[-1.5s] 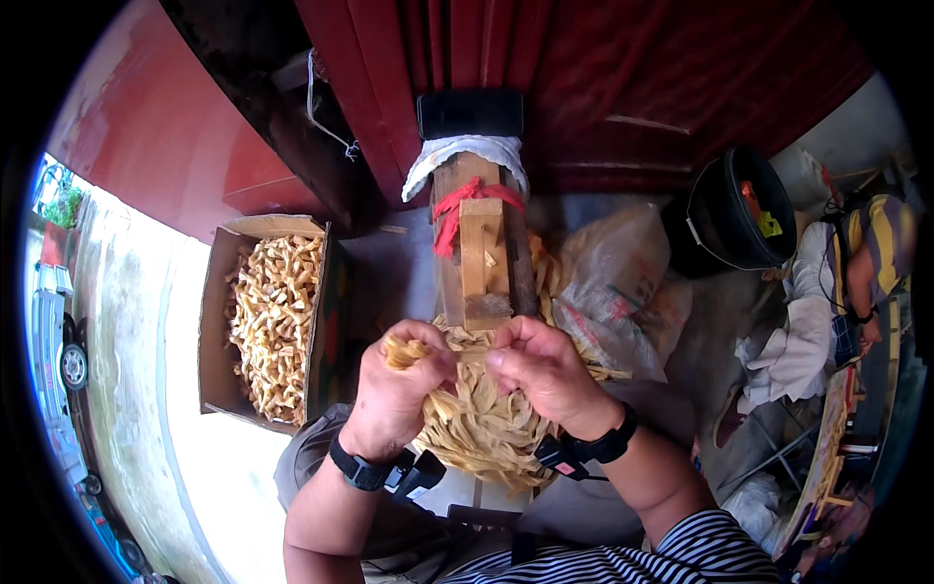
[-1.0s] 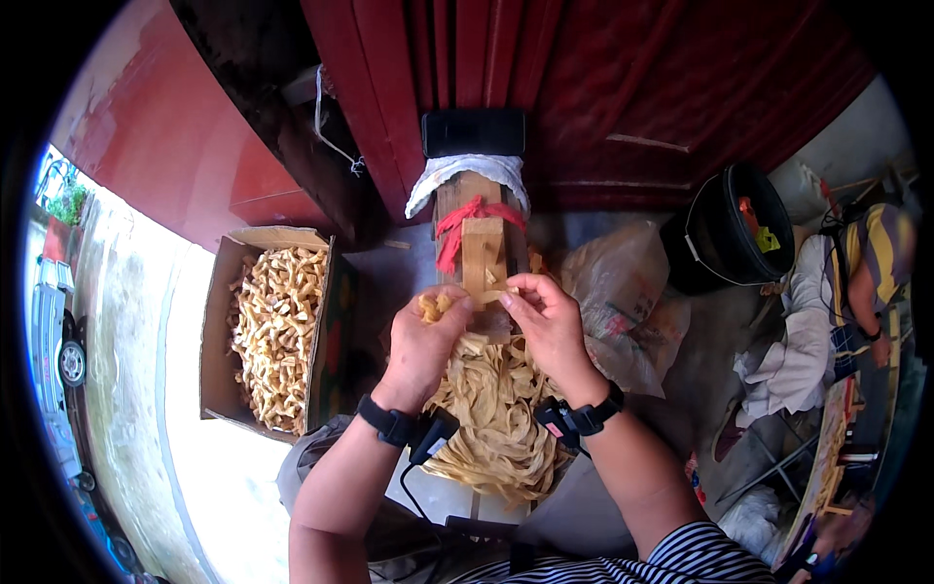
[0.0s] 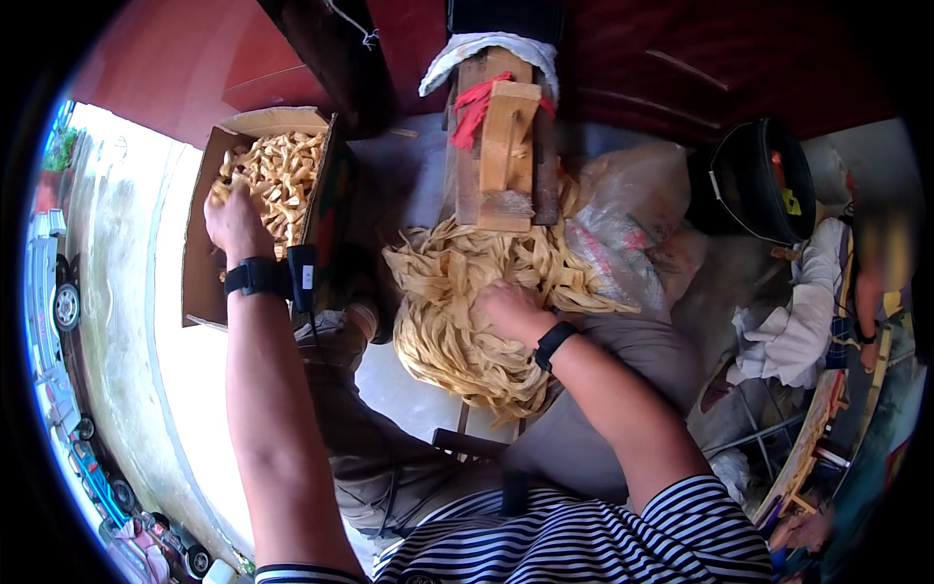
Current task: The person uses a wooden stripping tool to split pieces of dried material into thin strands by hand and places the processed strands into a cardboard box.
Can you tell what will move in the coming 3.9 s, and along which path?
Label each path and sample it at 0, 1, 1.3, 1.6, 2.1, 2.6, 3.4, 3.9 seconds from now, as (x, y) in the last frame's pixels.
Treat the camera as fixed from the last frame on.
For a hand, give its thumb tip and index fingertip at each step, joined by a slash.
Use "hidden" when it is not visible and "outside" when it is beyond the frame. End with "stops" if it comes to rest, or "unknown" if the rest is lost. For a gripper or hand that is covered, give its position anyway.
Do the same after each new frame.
long pale yellow strip: hidden (638, 427) (722, 501) (701, 571) (745, 473) (691, 494) (654, 490) (618, 378)
left hand: (243, 178)/(233, 177) (562, 414)/(580, 357) (532, 365)/(558, 333) (673, 330)/(668, 267) (579, 400)/(592, 366) (578, 401)/(576, 388) (471, 342)/(512, 298) (504, 278)/(557, 226)
right hand: (486, 309)/(486, 310) (662, 542)/(630, 523) unknown

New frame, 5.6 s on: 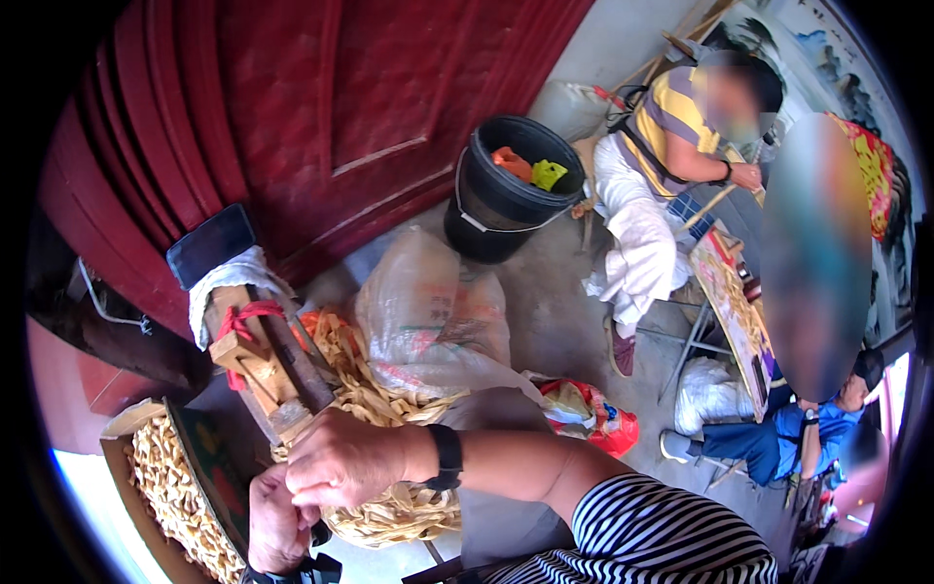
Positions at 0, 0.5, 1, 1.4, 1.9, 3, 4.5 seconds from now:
long pale yellow strip: (290, 483) (292, 516) (298, 483) (302, 472) (307, 466) (294, 491) (287, 417)
bunch of knotted yellow strips: hidden hidden hidden hidden hidden (281, 516) (246, 452)
left hand: (296, 468)/(314, 479) (303, 509)/(283, 482) (302, 492)/(299, 474) (263, 480)/(267, 474) (283, 469)/(275, 475) (313, 500)/(318, 491) (265, 426)/(265, 430)
right hand: (303, 500)/(322, 484) (305, 518)/(323, 527) (294, 474)/(303, 473) (312, 464)/(327, 499) (316, 451)/(327, 462) (292, 453)/(305, 459) (297, 403)/(307, 402)

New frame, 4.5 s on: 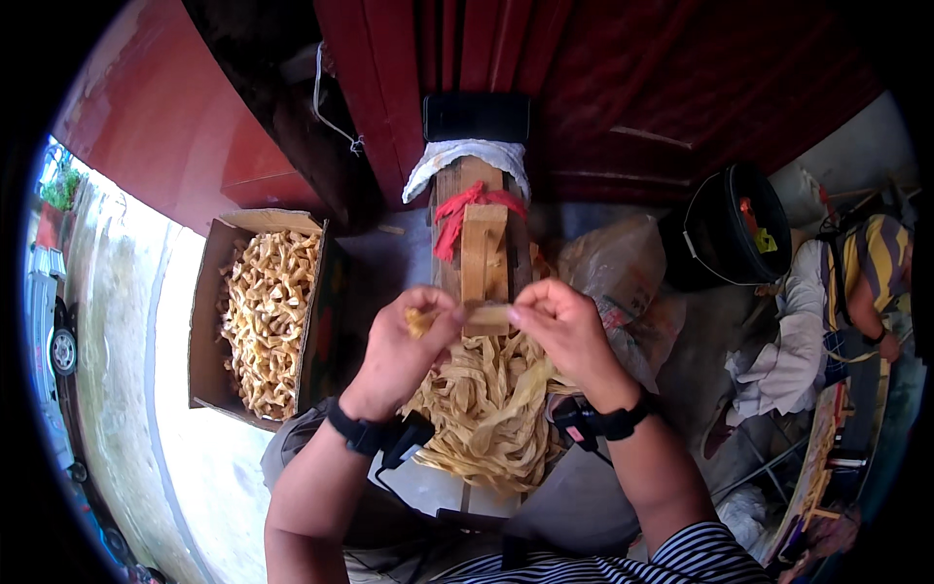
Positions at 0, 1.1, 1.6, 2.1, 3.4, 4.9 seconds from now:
long pale yellow strip: (489, 314) (518, 392) (470, 372) (473, 377) hidden (460, 381)
bunch of knotted yellow strips: (419, 321) hidden hidden (360, 372) hidden (349, 385)
left hand: (462, 310)/(455, 313) (484, 408)/(489, 393) (450, 395)/(467, 371) (426, 350)/(428, 349) (433, 361)/(445, 363) (414, 355)/(425, 359)
right hand: (509, 307)/(514, 311) (511, 392)/(486, 379) (480, 377)/(488, 375) (502, 370)/(499, 415) (453, 387)/(469, 385) (497, 370)/(485, 414)

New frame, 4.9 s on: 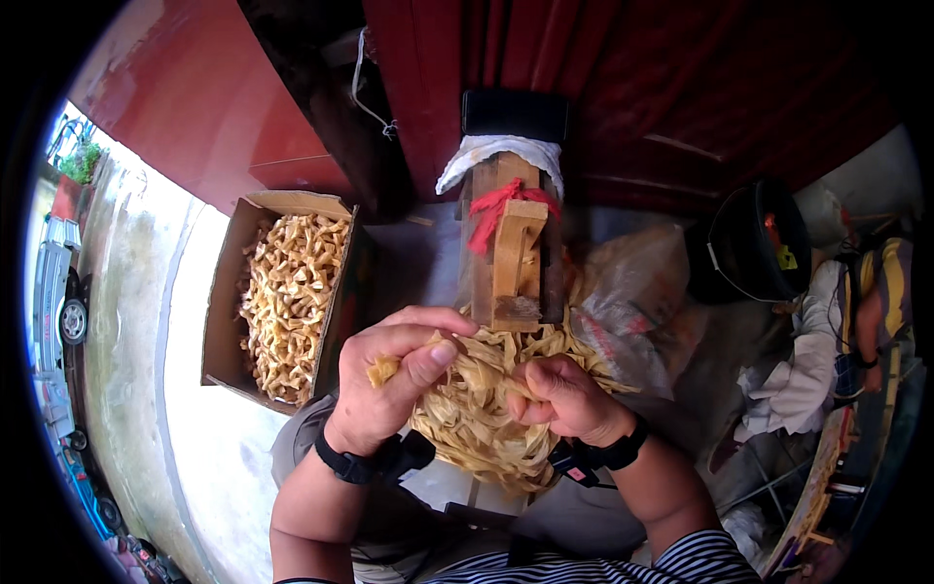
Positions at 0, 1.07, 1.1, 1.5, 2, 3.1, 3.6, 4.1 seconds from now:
long pale yellow strip: (493, 374) (522, 326) (518, 331) (535, 412) (512, 381) (503, 369) (549, 283) (517, 446)
bunch of knotted yellow strips: (382, 371) (499, 329) (494, 334) (504, 420) hidden (437, 348) (448, 283) (488, 411)
left hand: (453, 345)/(460, 349) (513, 329)/(522, 300) (518, 338)/(529, 310) (545, 453)/(561, 429) (503, 381)/(517, 358) (482, 368)/(477, 356) (483, 284)/(468, 291) (529, 432)/(528, 430)
right hand: (529, 366)/(512, 408) (530, 330)/(526, 308) (522, 342)/(513, 319) (538, 356)/(538, 355) (526, 351)/(504, 350) (521, 365)/(519, 376) (540, 281)/(558, 279) (513, 389)/(530, 385)

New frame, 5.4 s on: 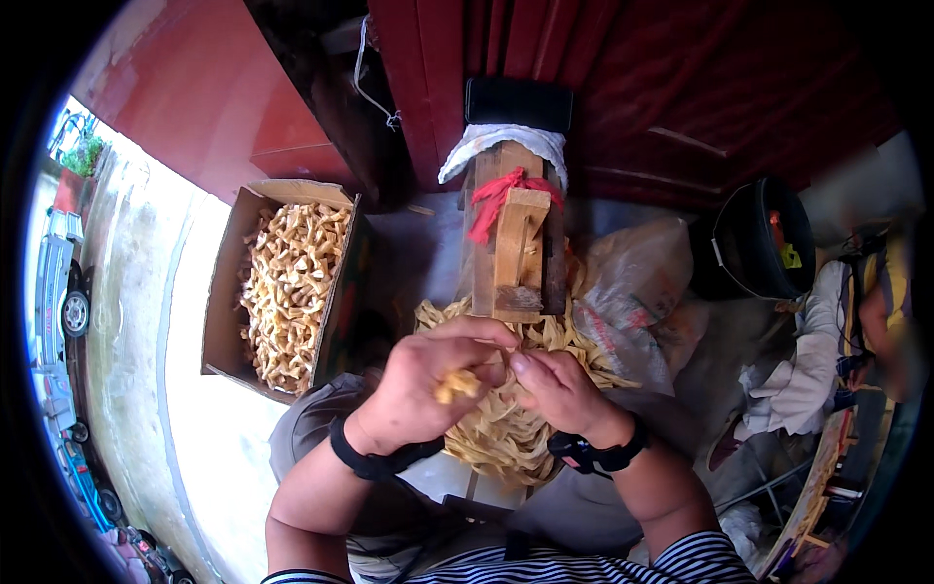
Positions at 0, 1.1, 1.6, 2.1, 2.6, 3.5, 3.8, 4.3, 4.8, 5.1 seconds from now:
long pale yellow strip: (509, 359) (551, 271) (501, 370) (518, 427) (471, 403) (498, 369) (503, 375) (499, 334) (519, 294) (559, 264)
bunch of knotted yellow strips: (458, 385) (467, 270) hidden hidden hidden (490, 394) (416, 371) (427, 332) (461, 290) (445, 264)
left hand: (489, 374)/(498, 362) (497, 269)/(489, 281) (518, 382)/(529, 382) (517, 498)/(507, 491) (505, 408)/(477, 381) (479, 386)/(496, 371) (468, 368)/(482, 364) (477, 341)/(483, 309) (496, 288)/(493, 281) (470, 265)/(472, 269)
right hand: (509, 365)/(510, 383) (554, 267)/(567, 267) (509, 368)/(498, 359) (531, 344)/(542, 346) (490, 394)/(478, 397) (505, 380)/(510, 376) (516, 366)/(499, 409) (535, 347)/(523, 380) (540, 294)/(554, 296) (562, 262)/(576, 268)

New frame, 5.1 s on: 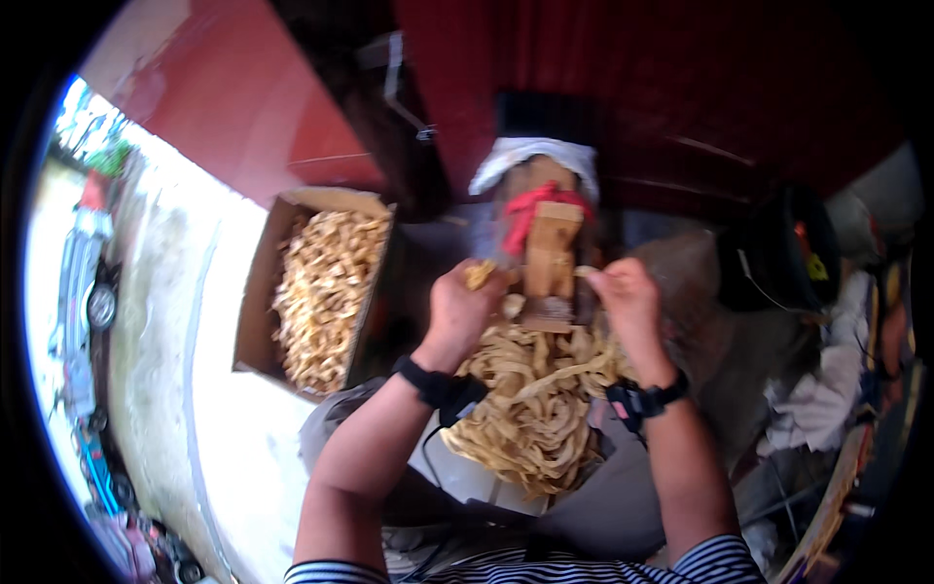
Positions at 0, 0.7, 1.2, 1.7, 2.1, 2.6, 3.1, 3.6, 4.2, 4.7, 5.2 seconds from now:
long pale yellow strip: (588, 274) (516, 370) (598, 359) (603, 399) (557, 375) (545, 356) (538, 357) (587, 269) (554, 403) (535, 355) (535, 361)
bunch of knotted yellow strips: (479, 273) (257, 324) hidden hidden hidden hidden hidden hidden hidden hidden hidden
small knotted yellow strip: hidden hidden hidden hidden hidden hidden hidden (462, 263) (521, 399) (510, 391) (441, 333)
left hand: (503, 275)/(505, 278) (251, 301)/(254, 310) (587, 337)/(596, 338) (568, 425)/(573, 407) (536, 373)/(542, 361) (530, 367)/(534, 357) (519, 344)/(509, 340) (499, 258)/(496, 272) (583, 444)/(595, 415) (531, 368)/(543, 345) (508, 325)/(512, 335)
right hand: (592, 273)/(605, 278) (538, 371)/(544, 364) (574, 360)/(588, 358) (587, 353)/(581, 366) (552, 346)/(536, 345) (545, 351)/(532, 371) (552, 349)/(550, 363) (580, 274)/(597, 273) (576, 336)/(568, 339) (566, 337)/(551, 341) (562, 349)/(545, 387)

